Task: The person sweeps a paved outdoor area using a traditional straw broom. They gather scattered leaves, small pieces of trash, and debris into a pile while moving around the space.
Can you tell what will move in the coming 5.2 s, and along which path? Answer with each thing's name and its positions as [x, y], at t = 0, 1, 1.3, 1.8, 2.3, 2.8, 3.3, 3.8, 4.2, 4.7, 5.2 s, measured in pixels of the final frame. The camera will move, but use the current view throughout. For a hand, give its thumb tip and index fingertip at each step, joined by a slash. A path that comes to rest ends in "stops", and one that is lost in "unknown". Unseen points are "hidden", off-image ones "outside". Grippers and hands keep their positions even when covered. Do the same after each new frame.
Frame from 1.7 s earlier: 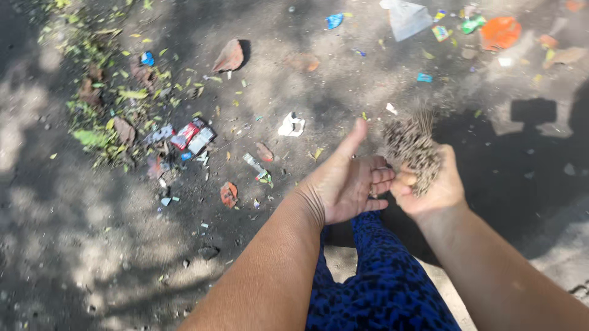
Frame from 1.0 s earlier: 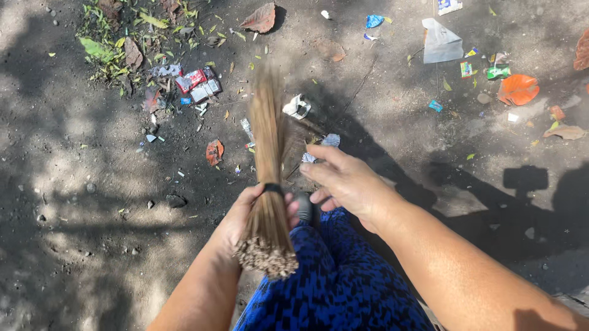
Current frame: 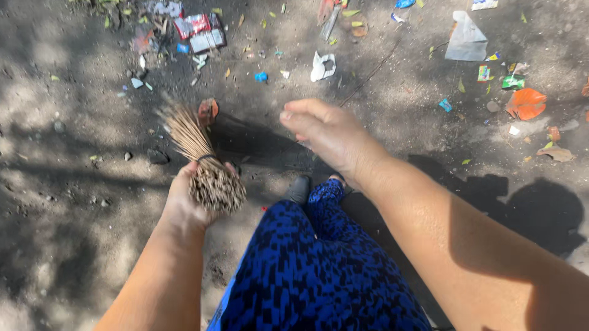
straw broom: [202, 158] [85, 122] outside [9, 124] [68, 36] outside outside outside outside outside outside
pile of leaves and debris: [124, 13] [124, 13] [124, 13] [124, 13] [124, 13] [124, 13] outside outside outside outside outside
red wrapper: [193, 25] [193, 25] [193, 25] [193, 25] [217, 17] outside stops
left hand: [198, 163]/[216, 154] [72, 114]/[82, 106] outside outside/[6, 129] [56, 35]/[71, 29] outside outside outside outside outside outside
right hand: [287, 119]/[285, 111] [35, 85]/[63, 85] outside/[18, 90] outside outside outside outside outside outside outside outside

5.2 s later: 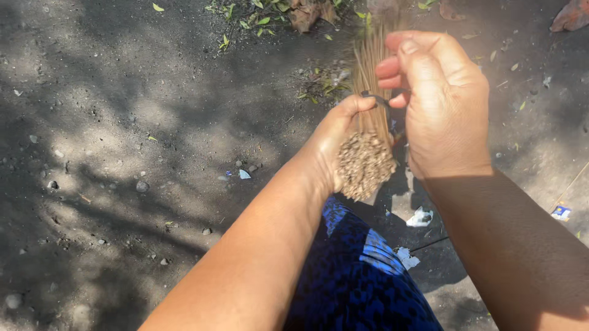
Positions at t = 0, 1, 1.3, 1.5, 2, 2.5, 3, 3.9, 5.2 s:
straw broom: [370, 110] outside outside outside outside outside outside outside outside
pile of leaves and debris: [318, 37] outside outside outside outside outside outside outside outside
left hand: [370, 96]/[394, 115] outside outside outside outside outside outside outside outside
right hand: [411, 49]/[391, 45] outside outside outside outside outside outside outside outside

